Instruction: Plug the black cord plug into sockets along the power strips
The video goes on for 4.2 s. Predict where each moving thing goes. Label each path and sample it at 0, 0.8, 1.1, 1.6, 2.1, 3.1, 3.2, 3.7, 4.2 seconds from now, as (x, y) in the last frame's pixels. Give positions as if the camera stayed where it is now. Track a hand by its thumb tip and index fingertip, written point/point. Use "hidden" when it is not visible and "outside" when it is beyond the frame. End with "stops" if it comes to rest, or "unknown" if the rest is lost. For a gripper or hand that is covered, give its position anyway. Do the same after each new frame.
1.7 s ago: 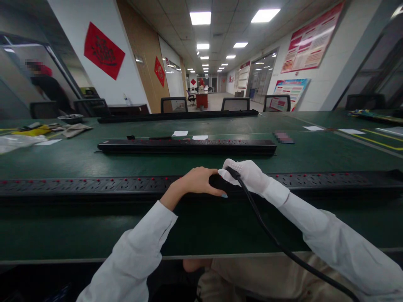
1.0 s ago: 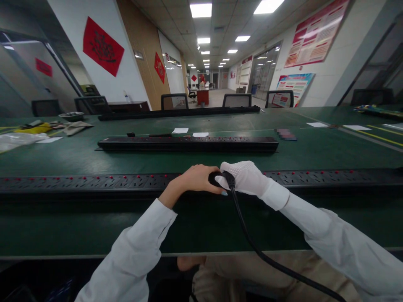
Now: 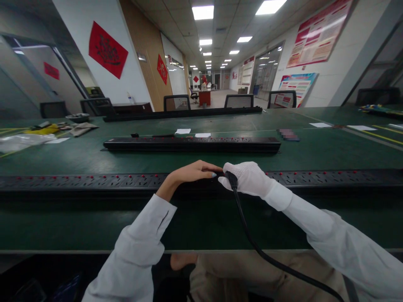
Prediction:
left hand: (215, 176)/(225, 171) (207, 175)/(225, 171) (206, 175)/(225, 170) (209, 174)/(225, 171) (212, 173)/(224, 170) (210, 173)/(224, 170) (210, 173)/(224, 170) (208, 175)/(225, 170) (207, 175)/(225, 171)

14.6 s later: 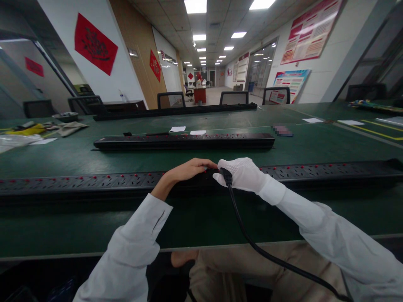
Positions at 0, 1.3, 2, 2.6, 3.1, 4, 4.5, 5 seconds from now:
black plug with power cord: (227, 176) (227, 176) (226, 177) (244, 169) (243, 164) (236, 172) stops
left hand: (206, 169)/(220, 167) (205, 169)/(219, 167) (206, 169)/(220, 167) (219, 182)/(226, 165) (221, 187)/(226, 167) (217, 173)/(226, 167) (209, 173)/(225, 168) (210, 171)/(225, 167)
right hand: (218, 173)/(223, 168) (218, 174)/(224, 169) (218, 174)/(223, 169) (234, 171)/(241, 173) (233, 162)/(233, 164) (225, 171)/(231, 172) stops

